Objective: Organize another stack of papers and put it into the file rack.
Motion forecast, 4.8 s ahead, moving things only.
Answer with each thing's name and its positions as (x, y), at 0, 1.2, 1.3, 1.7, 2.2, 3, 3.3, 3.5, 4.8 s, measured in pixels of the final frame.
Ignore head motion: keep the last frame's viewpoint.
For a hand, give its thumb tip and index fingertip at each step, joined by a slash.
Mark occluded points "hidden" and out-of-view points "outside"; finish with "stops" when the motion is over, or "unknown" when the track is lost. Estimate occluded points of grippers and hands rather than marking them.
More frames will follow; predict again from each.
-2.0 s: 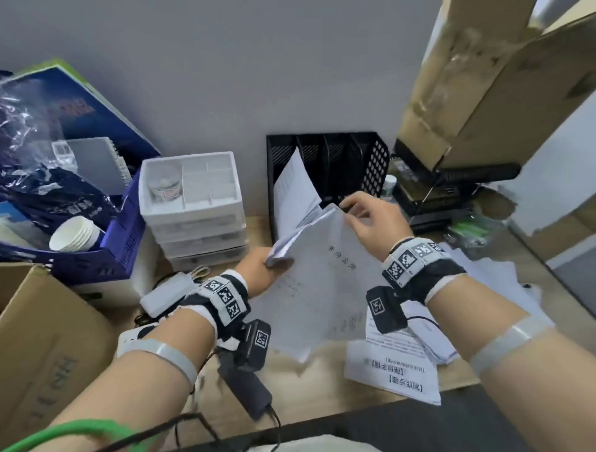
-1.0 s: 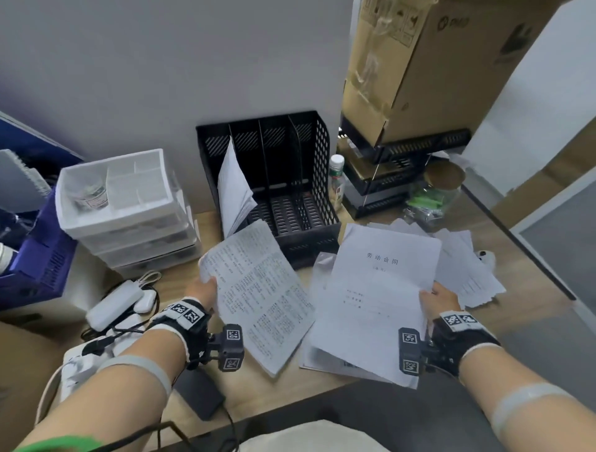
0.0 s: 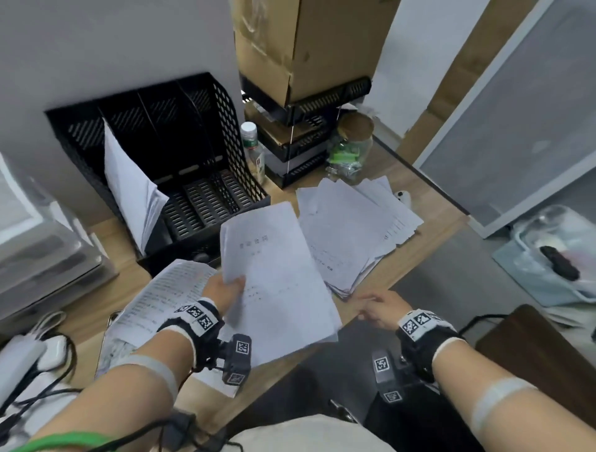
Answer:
stack of contract papers with title page: (277, 282) (247, 256) (250, 250) (264, 231) (286, 232) (252, 228) (260, 225) (262, 222) (254, 175)
loose papers with small diagrams: (386, 214) (386, 214) (386, 214) (386, 214) (386, 214) (386, 214) (386, 214) (371, 205) (369, 215)
left hand: (248, 275)/(241, 279) (223, 260)/(222, 261) (224, 255)/(224, 259) (251, 253)/(261, 226) (259, 219)/(246, 232) (226, 218)/(227, 211) (231, 217)/(233, 213) (234, 215)/(236, 211) (215, 164)/(214, 168)
right hand: (360, 305)/(355, 300) (364, 225)/(360, 208) (368, 203)/(362, 179) (311, 180)/(307, 178) (319, 173)/(310, 187) (338, 234)/(328, 209) (322, 232)/(324, 214) (310, 204)/(314, 188) (306, 132)/(303, 134)

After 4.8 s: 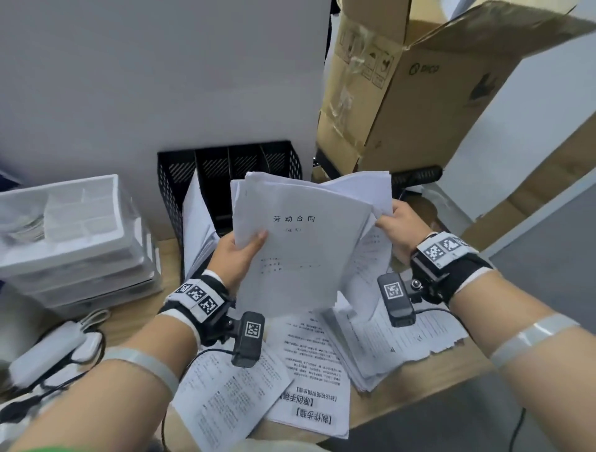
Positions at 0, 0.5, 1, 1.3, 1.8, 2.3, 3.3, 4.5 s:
stack of contract papers with title page: (300, 244) (317, 270) (289, 289) (276, 314) (283, 300) (287, 307) (280, 305) (247, 202)
left hand: (268, 229)/(267, 227) (274, 248)/(278, 247) (257, 281)/(251, 273) (258, 309)/(253, 299) (263, 318)/(257, 304) (257, 314)/(250, 296) (256, 318)/(257, 306) (227, 312)/(212, 244)
right hand: (360, 217)/(357, 217) (371, 232)/(360, 233) (328, 286)/(326, 277) (310, 314)/(303, 309) (306, 307)/(303, 291) (317, 305)/(312, 297) (291, 322)/(291, 309) (240, 223)/(244, 215)

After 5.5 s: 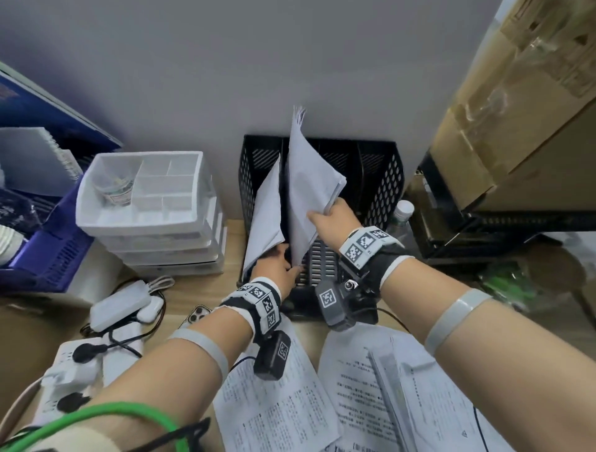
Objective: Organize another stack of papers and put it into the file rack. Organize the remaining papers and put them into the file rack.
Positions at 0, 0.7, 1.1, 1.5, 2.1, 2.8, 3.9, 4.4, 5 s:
stack of contract papers with title page: (310, 186) (301, 232) stops
papers with dense columns of text: (275, 396) (266, 389) (273, 385) (299, 406) (374, 416) (406, 449) (343, 353) (334, 314) (370, 359)
papers with bold bracketed heading: (354, 391) (354, 391) (354, 391) (354, 391) (354, 391) (346, 403) outside stops
loose papers with small diagrams: (442, 405) (442, 405) (442, 405) (442, 405) (442, 405) (442, 405) (442, 405) (513, 412) (509, 400)
left hand: (300, 265)/(288, 244) (218, 367)/(210, 356) (228, 407)/(207, 379) (245, 425)/(257, 413) (312, 399)/(310, 379) (333, 388)/(328, 389) (297, 337)/(301, 339) (290, 324)/(295, 320) (318, 371)/(324, 365)
right hand: (310, 214)/(307, 213) (311, 380)/(321, 360) (303, 417)/(317, 399) (334, 449)/(336, 430) outside outside (464, 446)/(470, 411) outside/(450, 416) (414, 438)/(440, 435)

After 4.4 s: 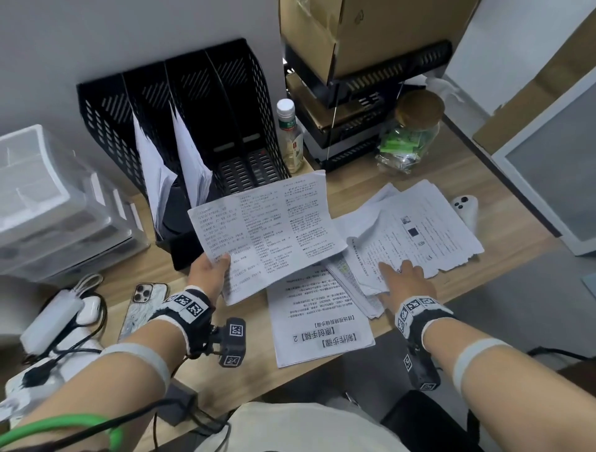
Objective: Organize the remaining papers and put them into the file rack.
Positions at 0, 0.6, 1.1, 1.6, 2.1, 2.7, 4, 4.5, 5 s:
papers with dense columns of text: (268, 233) (313, 254) (373, 236) (342, 239) (264, 293) (263, 288) (236, 263) (227, 201) (215, 101)
left hand: (226, 256)/(230, 250) (265, 280)/(271, 274) (342, 267)/(343, 264) (303, 260)/(305, 267) (221, 324)/(197, 306) (210, 310)/(214, 301) (192, 297)/(199, 296) (200, 260)/(219, 256) (236, 238)/(201, 174)
right hand: (380, 294)/(384, 264) (360, 291)/(381, 281) (396, 281)/(397, 284) (407, 276)/(397, 268) (328, 290)/(327, 274) (300, 274)/(315, 254) (265, 203)/(270, 215) (163, 188)/(223, 170) (212, 121)/(226, 117)

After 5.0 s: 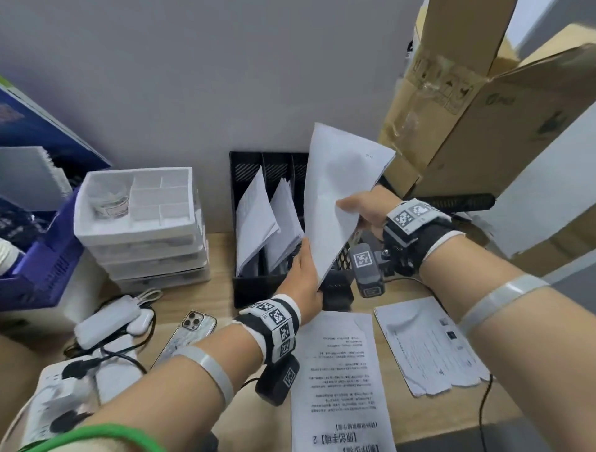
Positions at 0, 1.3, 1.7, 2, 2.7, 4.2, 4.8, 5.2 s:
papers with dense columns of text: (337, 191) (312, 224) stops
papers with bold bracketed heading: (340, 382) (340, 382) (337, 371) (334, 397) (445, 344) (395, 348) (395, 374) (382, 336)
left hand: (317, 292)/(308, 236) (304, 275)/(301, 288) (301, 376)/(295, 379) (293, 400)/(298, 393) (390, 320)/(395, 315) (346, 332)/(346, 330) (353, 338)/(365, 321) (351, 294)/(335, 284)
right hand: (340, 204)/(344, 203) (342, 265)/(338, 270) (379, 404)/(393, 396) (371, 429)/(375, 441) (498, 348)/(499, 354) (447, 349)/(455, 337) (444, 361)/(462, 336) (413, 326)/(410, 324)

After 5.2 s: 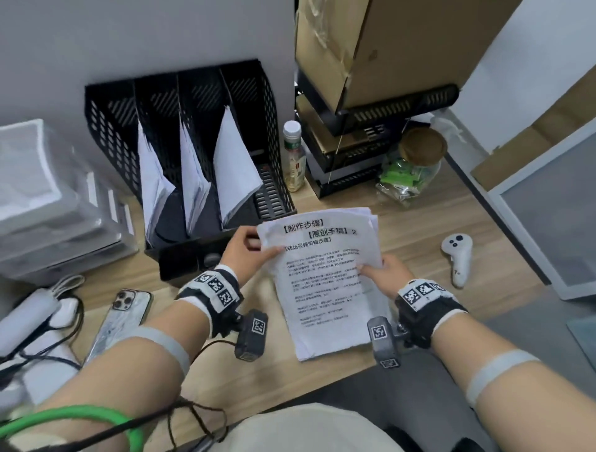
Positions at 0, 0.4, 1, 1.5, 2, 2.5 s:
papers with bold bracketed heading: (326, 281) (299, 261) (284, 224) (283, 139) (262, 95) (258, 80)
left hand: (282, 245)/(267, 235) (272, 248)/(272, 242) (262, 250)/(270, 245) (277, 255)/(269, 180) (287, 211)/(253, 165) (280, 185)/(256, 163)
right hand: (357, 266)/(357, 263) (327, 257)/(329, 245) (326, 208)/(355, 201) (287, 139)/(307, 125) (266, 98)/(282, 91) (268, 114)/(274, 113)

